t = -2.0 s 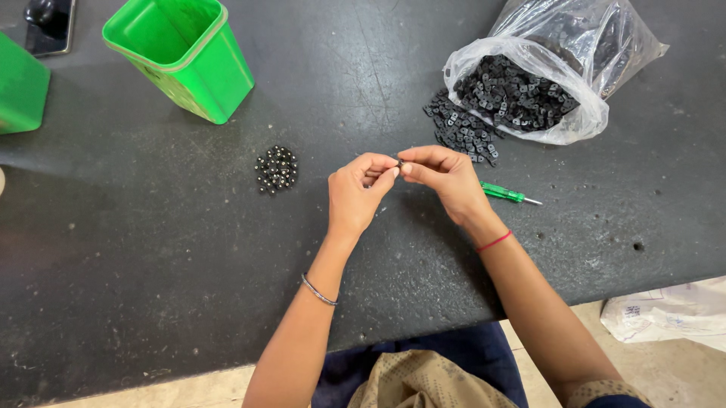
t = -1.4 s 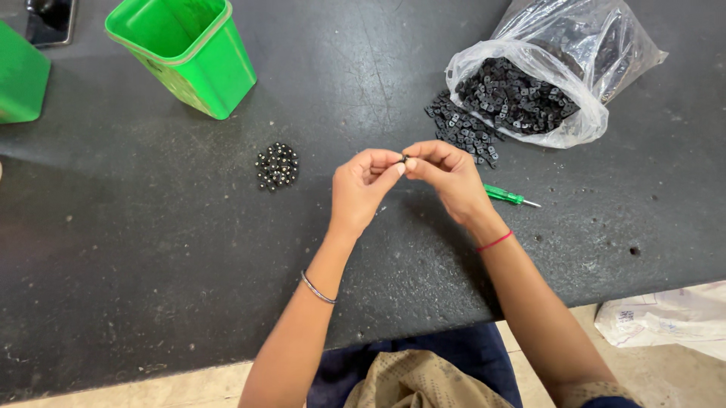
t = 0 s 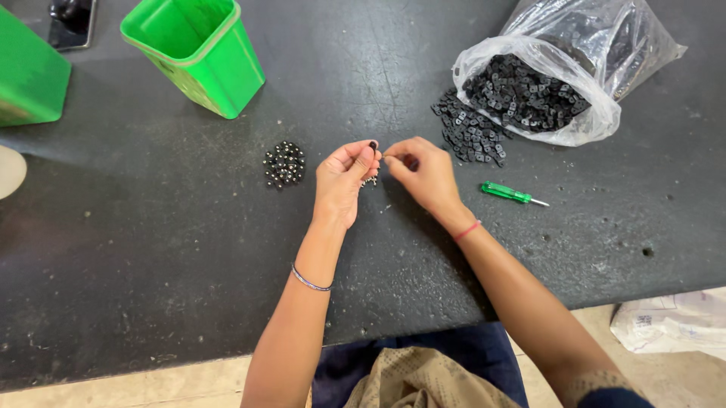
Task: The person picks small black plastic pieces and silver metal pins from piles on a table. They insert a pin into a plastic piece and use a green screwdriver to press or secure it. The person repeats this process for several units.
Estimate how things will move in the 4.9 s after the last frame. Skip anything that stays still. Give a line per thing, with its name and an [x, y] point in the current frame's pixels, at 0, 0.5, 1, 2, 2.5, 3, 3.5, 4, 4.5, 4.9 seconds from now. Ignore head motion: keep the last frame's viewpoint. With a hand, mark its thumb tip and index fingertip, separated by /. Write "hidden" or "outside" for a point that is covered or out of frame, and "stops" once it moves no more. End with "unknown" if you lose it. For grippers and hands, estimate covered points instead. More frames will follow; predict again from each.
small black plastic piece: [373, 145] [389, 150] [395, 152] [404, 156] [403, 160] [401, 162] [400, 162] [400, 156] [375, 145] [387, 144]
silver metal pin: [383, 156] [392, 153] [398, 155] [404, 158] [407, 164] hidden hidden hidden [371, 143] hidden
silver metal pin: hidden hidden hidden hidden hidden hidden hidden hidden [400, 180] [407, 160]
left hand: [370, 151]/[374, 145] [384, 156]/[382, 151] [388, 159]/[388, 153] [396, 162]/[398, 157] [407, 170]/[399, 158] [403, 166]/[400, 154] [401, 169]/[399, 161] [397, 162]/[396, 154] [369, 148]/[366, 142] [381, 152]/[385, 142]
right hand: [389, 160]/[390, 153] [399, 157]/[400, 152] [403, 155]/[405, 152] [411, 161]/[407, 150] [414, 158]/[412, 150] [409, 158]/[408, 151] [407, 161]/[407, 155] [410, 157]/[406, 151] [408, 183]/[403, 173] [413, 157]/[412, 154]

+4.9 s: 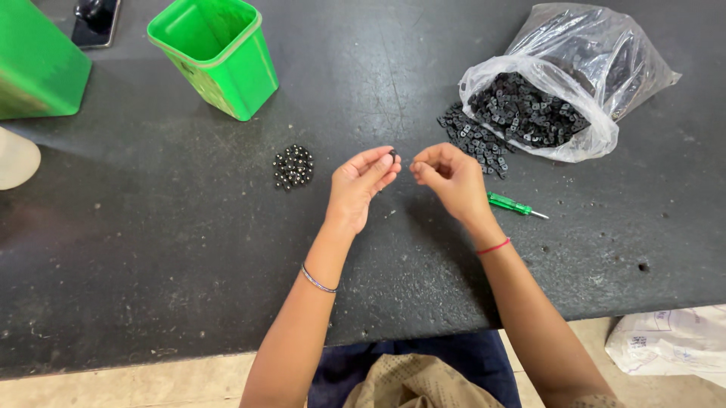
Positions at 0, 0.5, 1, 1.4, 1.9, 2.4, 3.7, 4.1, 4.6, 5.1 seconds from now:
small black plastic piece: [392, 153] [405, 162] [404, 162] [403, 163] [402, 165] stops
left hand: [386, 160]/[391, 151] [396, 166]/[399, 162] [397, 167]/[401, 164] [397, 167]/[399, 163] [396, 167]/[399, 165] [402, 172]/[401, 160] [407, 175]/[405, 168] stops

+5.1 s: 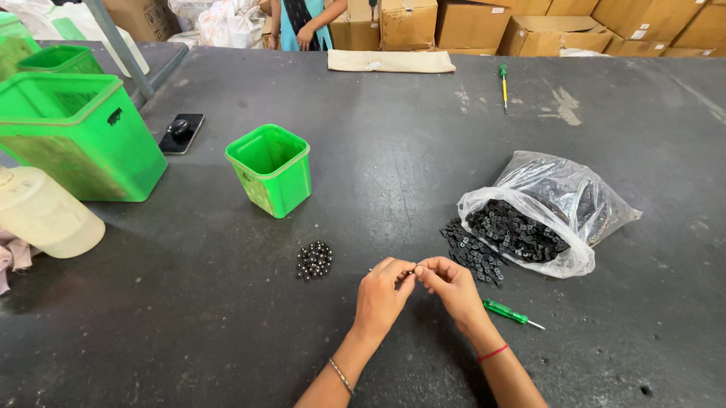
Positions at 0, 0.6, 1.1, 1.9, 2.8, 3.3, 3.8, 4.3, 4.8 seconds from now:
small black plastic piece: [412, 271] [413, 271] [416, 280] [423, 299] stops
silver metal pin: hidden hidden [419, 278] hidden [427, 300] stops
silver metal pin: hidden hidden [413, 279] hidden [420, 299] stops
left hand: [413, 274]/[411, 269] [414, 275]/[413, 268] [416, 284]/[414, 275] [424, 302]/[422, 300] [420, 297]/[412, 286] [420, 284]/[413, 281] [419, 295]/[412, 283] [422, 311]/[412, 289] [418, 310]/[411, 289]
right hand: [421, 270]/[417, 271] [420, 269]/[418, 270] [440, 257]/[439, 253] [463, 250]/[462, 250] [503, 295]/[505, 290] [497, 293]/[500, 287] [490, 298]/[502, 286] [485, 301]/[498, 291] [484, 308]/[494, 295]

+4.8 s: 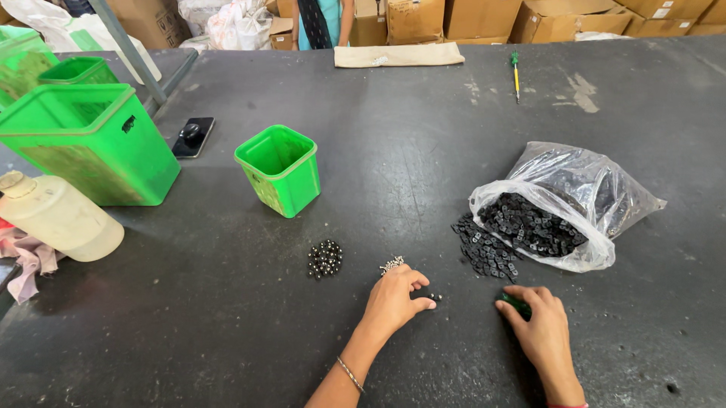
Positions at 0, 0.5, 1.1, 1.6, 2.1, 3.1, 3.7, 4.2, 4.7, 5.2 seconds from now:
green screwdriver: [523, 307] [518, 307] [501, 294] [502, 289] [468, 280] [461, 283] stops
left hand: [431, 306]/[424, 286] [426, 308]/[422, 287] [437, 302]/[434, 295] stops
right hand: [499, 304]/[509, 290] [513, 308]/[520, 299] [507, 296]/[514, 286] [507, 288]/[528, 268] [469, 285]/[486, 262] [461, 284]/[472, 260] [459, 278]/[466, 270] [456, 274]/[468, 273] [464, 277]/[469, 271] [457, 275]/[472, 274]

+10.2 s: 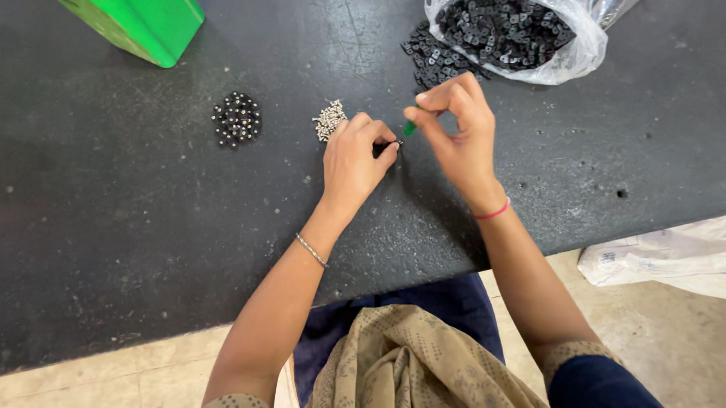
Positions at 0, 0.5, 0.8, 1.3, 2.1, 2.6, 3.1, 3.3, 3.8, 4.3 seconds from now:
green screwdriver: [413, 122] [409, 116] [415, 118] [409, 119] [404, 122] [400, 121] [407, 122] [405, 121] [403, 123] [396, 123]
right hand: [411, 109]/[424, 102] [409, 120]/[419, 106] [418, 116]/[430, 101] [412, 119]/[421, 104] [402, 111]/[414, 106] [409, 117]/[417, 113] [408, 111]/[423, 103] [409, 111]/[418, 106] [401, 117]/[415, 109] [402, 119]/[406, 113]

